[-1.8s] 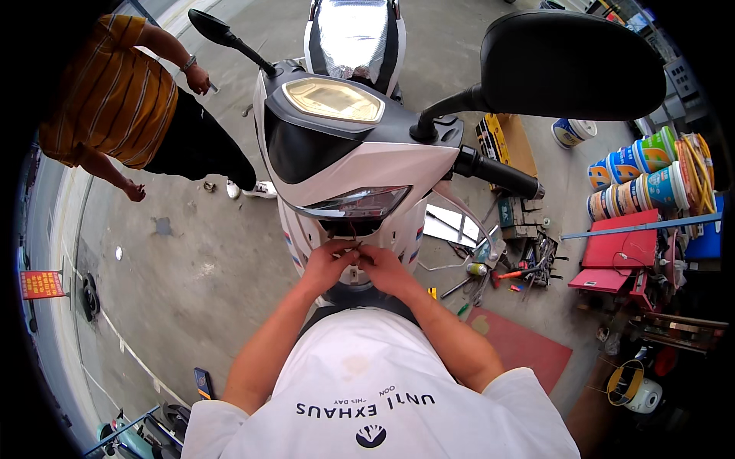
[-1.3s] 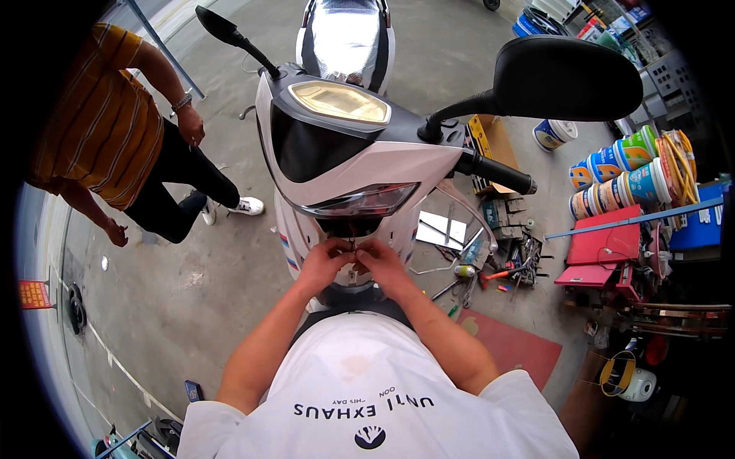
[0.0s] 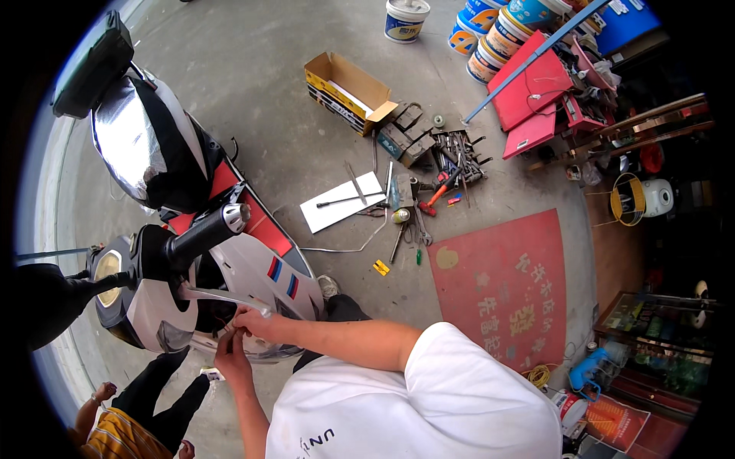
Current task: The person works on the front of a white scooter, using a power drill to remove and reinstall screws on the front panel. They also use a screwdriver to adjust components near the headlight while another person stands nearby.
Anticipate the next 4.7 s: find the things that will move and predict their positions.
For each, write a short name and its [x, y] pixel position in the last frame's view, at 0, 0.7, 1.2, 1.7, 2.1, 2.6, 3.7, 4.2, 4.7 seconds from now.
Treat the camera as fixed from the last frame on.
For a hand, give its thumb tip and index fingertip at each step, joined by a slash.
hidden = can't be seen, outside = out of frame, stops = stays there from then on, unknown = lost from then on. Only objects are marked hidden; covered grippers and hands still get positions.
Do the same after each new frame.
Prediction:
large metal scissors: [409, 227] [409, 227] [409, 227] [416, 249] [407, 272] [288, 345] [240, 347] [239, 346] [262, 344]
left hand: [235, 336]/[232, 331] [250, 324]/[250, 318] [210, 334]/[192, 340] [227, 331]/[222, 341] [253, 320]/[249, 320] [221, 322]/[225, 315] [224, 328]/[229, 321] [231, 323]/[230, 318] [253, 321]/[245, 331]
right hand: [235, 322]/[237, 324] [307, 285]/[308, 289] [409, 252]/[416, 248] [415, 263]/[419, 263] [413, 286]/[418, 277] [325, 346]/[329, 319] [271, 347]/[278, 328] [268, 345]/[275, 329] [290, 345]/[299, 331]

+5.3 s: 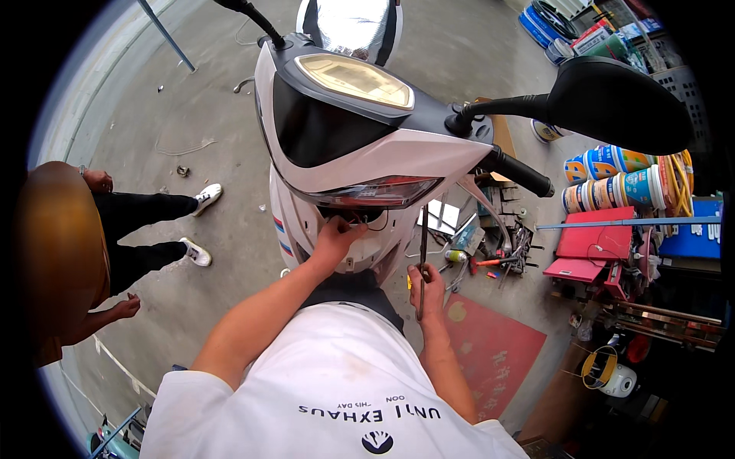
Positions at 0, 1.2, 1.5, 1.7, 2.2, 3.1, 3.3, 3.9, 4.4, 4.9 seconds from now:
large metal scissors: [423, 259] [379, 256] [380, 259] [380, 259] [451, 258] [424, 269] [427, 265] [372, 247] [374, 250] [377, 258]
left hand: [362, 228]/[353, 234] [368, 237]/[358, 230] [371, 237]/[356, 233] [373, 236]/[353, 235] [366, 234]/[366, 238] [373, 229]/[367, 222] [345, 222]/[346, 220] [345, 227]/[350, 230] [348, 228]/[354, 232] [364, 242]/[357, 231]
right hand: [407, 268]/[411, 272] [377, 276]/[387, 271] [375, 276]/[385, 272] [375, 276]/[385, 272] [449, 258]/[439, 267] [417, 285]/[425, 281] [418, 292]/[428, 282] [380, 278]/[392, 268] [381, 279]/[391, 269] [377, 279]/[385, 273]

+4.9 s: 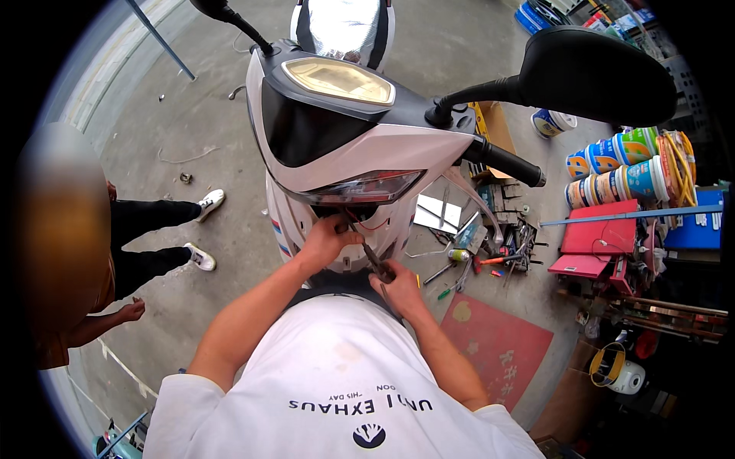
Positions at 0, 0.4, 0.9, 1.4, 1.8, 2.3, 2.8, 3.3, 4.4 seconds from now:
large metal scissors: [373, 257] [384, 249] [429, 293] [411, 316] [413, 314] [427, 300] [435, 283] [385, 257] [378, 251]
left hand: [359, 240]/[353, 230] [362, 224]/[355, 223] [285, 235]/[289, 236] [322, 219]/[320, 209] [337, 226]/[336, 223] [337, 225]/[336, 219] [338, 238]/[342, 235] [337, 234]/[341, 234] [348, 225]/[346, 229]
right hand: [373, 278]/[382, 271] [374, 262]/[381, 262] [421, 297]/[425, 307] [406, 318]/[408, 327] [408, 316]/[411, 325] [420, 304]/[427, 312] [438, 303]/[444, 292] [393, 275]/[403, 271] [388, 267]/[392, 262]

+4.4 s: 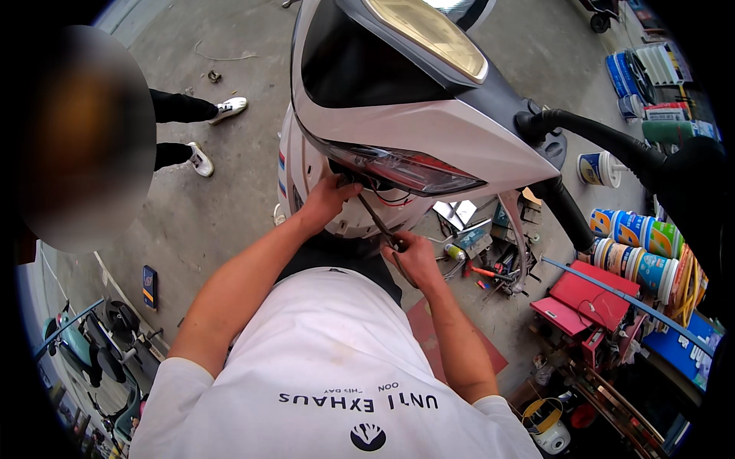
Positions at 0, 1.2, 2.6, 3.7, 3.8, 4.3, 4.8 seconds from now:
left hand: [361, 186]/[356, 189] [361, 186]/[358, 189] [360, 191]/[356, 192] [344, 183]/[354, 186] stops
right hand: [385, 248]/[391, 243] [380, 249]/[388, 244] [382, 253]/[389, 249] [383, 258]/[399, 246] [381, 255]/[400, 242] [381, 253]/[399, 242] [391, 269]/[406, 261]

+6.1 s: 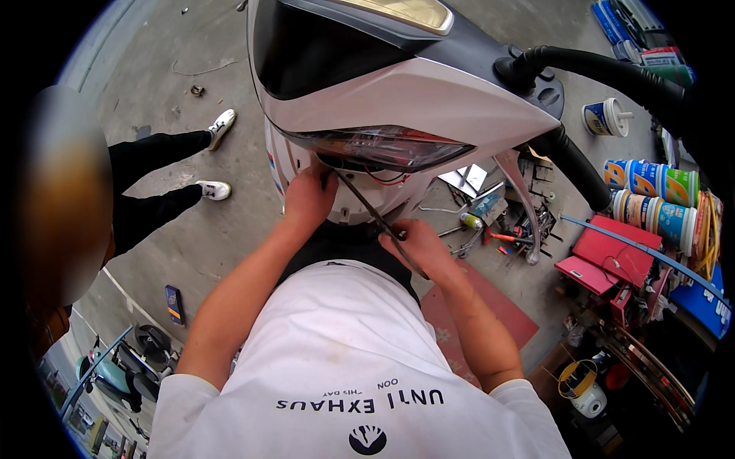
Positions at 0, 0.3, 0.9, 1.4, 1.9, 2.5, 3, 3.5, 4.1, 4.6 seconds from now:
left hand: [329, 176]/[327, 174] [329, 173]/[334, 175] [334, 179]/[340, 180] [351, 182]/[350, 190] [353, 180]/[349, 187] [357, 180]/[352, 184] [332, 170]/[339, 170] [335, 167]/[344, 166] [339, 168]/[348, 168] [334, 171]/[343, 174]
right hand: [383, 239]/[393, 240] [385, 240]/[396, 238] [390, 241]/[406, 230] [388, 247]/[404, 234] [390, 244]/[406, 230] [384, 244]/[392, 236] [390, 242]/[406, 225] [393, 236]/[409, 219] [390, 240]/[408, 228] [398, 248]/[412, 233]

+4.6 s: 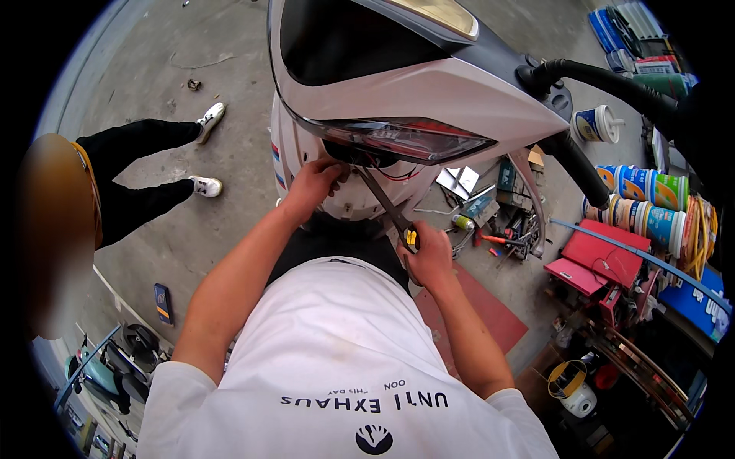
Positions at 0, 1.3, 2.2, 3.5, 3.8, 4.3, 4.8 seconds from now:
red and black scooter wires: [372, 171] [366, 166] [345, 168] [343, 160] [347, 161] [350, 162] [353, 161]
left hand: [339, 166]/[347, 168] [333, 169]/[342, 168] [334, 167]/[338, 167] [329, 163]/[331, 155] [333, 160]/[339, 160] [340, 156]/[342, 157] [338, 159]/[336, 155]
right hand: [399, 244]/[414, 230] [383, 239]/[377, 229] [353, 178]/[353, 174] [353, 158]/[353, 155] [354, 160]/[355, 152] [356, 163]/[358, 153] [359, 159]/[361, 150]

